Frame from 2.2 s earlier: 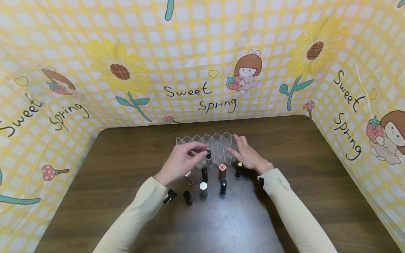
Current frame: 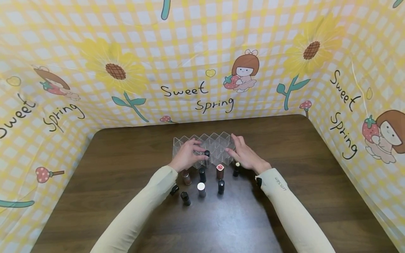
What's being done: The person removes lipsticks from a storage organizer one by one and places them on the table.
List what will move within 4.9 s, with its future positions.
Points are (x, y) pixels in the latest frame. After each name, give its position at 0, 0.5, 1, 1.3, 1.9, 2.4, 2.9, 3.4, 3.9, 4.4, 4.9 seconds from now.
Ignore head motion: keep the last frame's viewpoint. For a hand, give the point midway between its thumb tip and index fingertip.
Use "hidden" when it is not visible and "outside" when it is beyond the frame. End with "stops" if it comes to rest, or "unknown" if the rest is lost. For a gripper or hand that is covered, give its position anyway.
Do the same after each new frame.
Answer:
left hand: (200, 154) (201, 155) (200, 155) (200, 155) (200, 153) (201, 149) (201, 149) (201, 149) (201, 147) (199, 145) (199, 144)

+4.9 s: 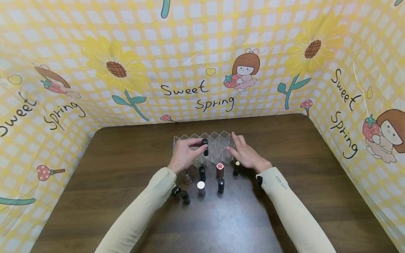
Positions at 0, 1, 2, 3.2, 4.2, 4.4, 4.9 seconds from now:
black lipstick tube: (205, 147) (201, 146) (200, 149) (216, 160) (233, 171) (235, 173) (237, 177)
left hand: (200, 143) (196, 143) (194, 146) (210, 158) (228, 170) (230, 173) (232, 175)

